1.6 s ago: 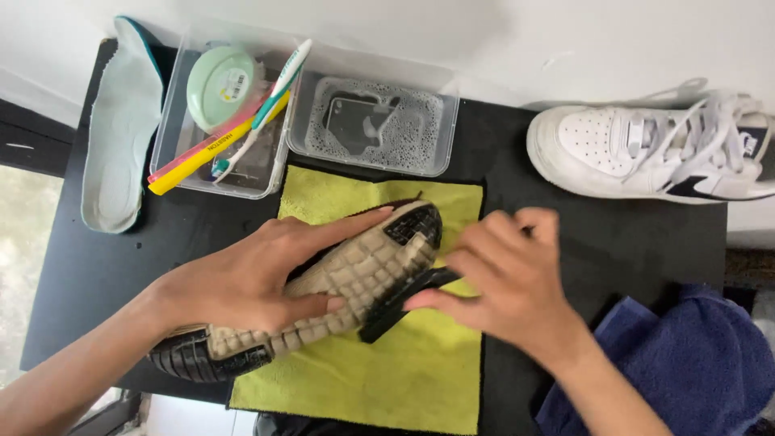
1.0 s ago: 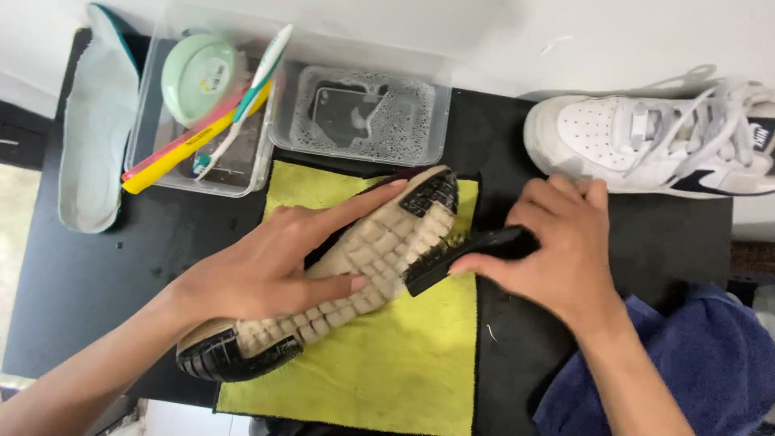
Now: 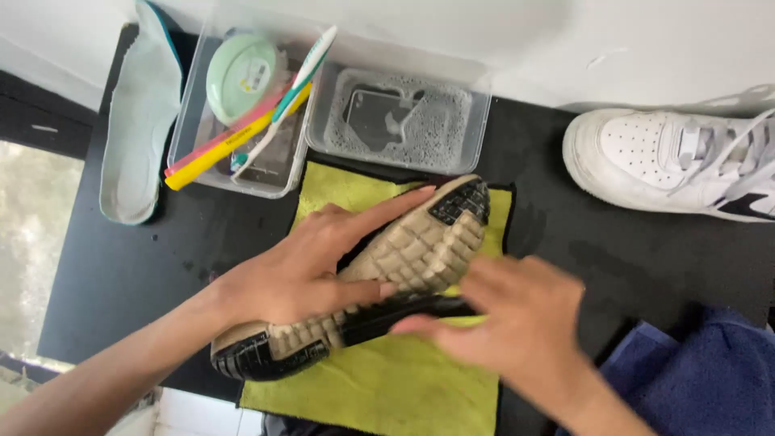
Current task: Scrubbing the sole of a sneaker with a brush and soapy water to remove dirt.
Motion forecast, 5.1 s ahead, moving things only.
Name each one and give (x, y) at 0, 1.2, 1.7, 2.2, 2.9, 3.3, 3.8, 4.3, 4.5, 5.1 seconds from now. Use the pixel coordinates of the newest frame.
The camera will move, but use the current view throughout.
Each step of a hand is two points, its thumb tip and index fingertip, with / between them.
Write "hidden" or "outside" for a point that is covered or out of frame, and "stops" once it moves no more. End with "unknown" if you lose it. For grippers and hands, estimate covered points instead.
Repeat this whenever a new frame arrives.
maroon sneaker with beige and black sole: (357, 281) (369, 281) (374, 283) (369, 283) (341, 283) (314, 322) (345, 307) (357, 300) (349, 304) (362, 293)
black scrubbing brush: (406, 315) (469, 276) (442, 297) (523, 235) (481, 255) (538, 341) (592, 323) (459, 350) (365, 383) (452, 339)
left hand: (399, 286)/(436, 191) (404, 284)/(442, 187) (407, 290)/(443, 190) (395, 287)/(436, 183) (387, 277)/(437, 174) (367, 314)/(422, 186) (376, 264)/(415, 196) (394, 265)/(427, 183) (392, 271)/(429, 185) (397, 258)/(421, 174)
right hand: (384, 333)/(474, 318) (468, 295)/(509, 246) (428, 316)/(476, 263) (499, 264)/(560, 236) (470, 271)/(534, 246) (547, 344)/(610, 332) (605, 355)/(601, 338) (440, 372)/(453, 381) (408, 391)/(425, 362) (434, 372)/(443, 366)

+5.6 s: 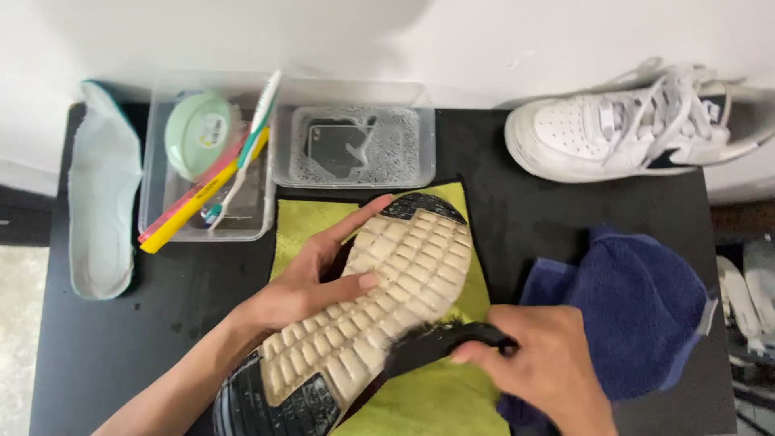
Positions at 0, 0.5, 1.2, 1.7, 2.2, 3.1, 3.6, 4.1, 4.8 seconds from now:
maroon sneaker with beige and black sole: (351, 317) (340, 317) (342, 326) (341, 318) (335, 313) (336, 327) (342, 352) (343, 326) (351, 324)
black scrubbing brush: (446, 343) (386, 386) (408, 375) (440, 338) (404, 351) (416, 346) (464, 316) (377, 357) (423, 335)
left hand: (377, 280)/(389, 198) (372, 278)/(386, 199) (371, 282)/(383, 200) (375, 283)/(387, 198) (361, 277)/(381, 198) (353, 275)/(373, 215) (366, 294)/(385, 208) (312, 407)/(295, 254) (319, 397)/(314, 297)
right hand: (434, 374)/(492, 367) (403, 382)/(470, 377) (418, 379)/(482, 373) (433, 359)/(488, 359) (424, 356)/(474, 355) (421, 348)/(472, 369) (474, 325)/(500, 354) (430, 324)/(482, 354) (429, 340)/(499, 296)

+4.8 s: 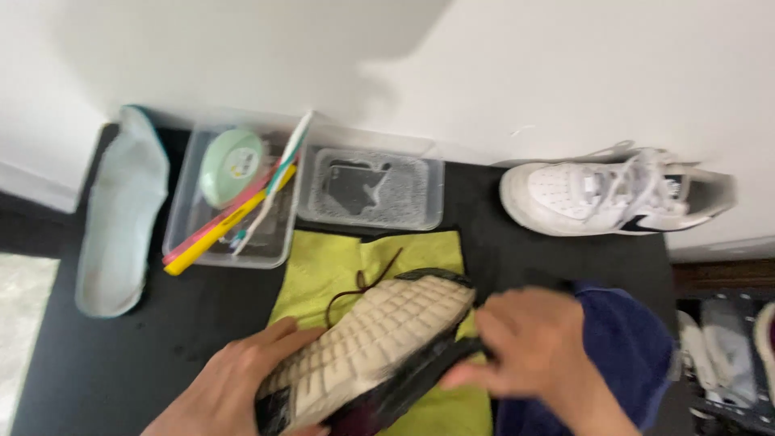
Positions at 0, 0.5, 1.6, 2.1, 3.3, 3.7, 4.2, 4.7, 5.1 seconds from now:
black scrubbing brush: (434, 369) (449, 366) (425, 358) (477, 319) (484, 311) (454, 338) (474, 313) (448, 346) (458, 322)
left hand: (325, 429)/(323, 328) (338, 409)/(332, 337) (341, 414)/(334, 332) (341, 407)/(338, 328) (349, 431)/(337, 326) (312, 427)/(313, 319) (276, 408)/(297, 331) (290, 417)/(300, 325) (311, 401)/(318, 336)
right hand: (441, 375)/(502, 337) (463, 372)/(520, 336) (442, 352)/(508, 340) (488, 337)/(537, 346) (491, 315)/(527, 331) (508, 275)/(524, 311) (506, 251)/(519, 281) (497, 270)/(497, 296) (503, 261)/(514, 294)

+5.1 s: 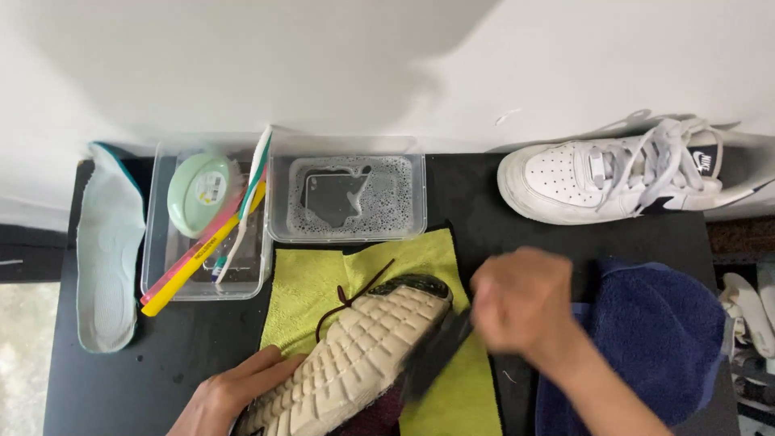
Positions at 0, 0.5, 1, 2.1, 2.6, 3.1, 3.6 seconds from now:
black scrubbing brush: (440, 351) (419, 369) (457, 326) (453, 335) (450, 324) (445, 312) (438, 292)
left hand: (300, 430)/(313, 354) (312, 433)/(316, 359) outside/(318, 353) outside/(309, 349) outside/(305, 347) outside/(303, 346) (296, 432)/(305, 341)
right hand: (486, 283)/(504, 315) (480, 300)/(488, 325) (494, 275)/(496, 299) (487, 277)/(493, 302) (486, 270)/(501, 307) (483, 268)/(497, 318) (476, 268)/(506, 323)

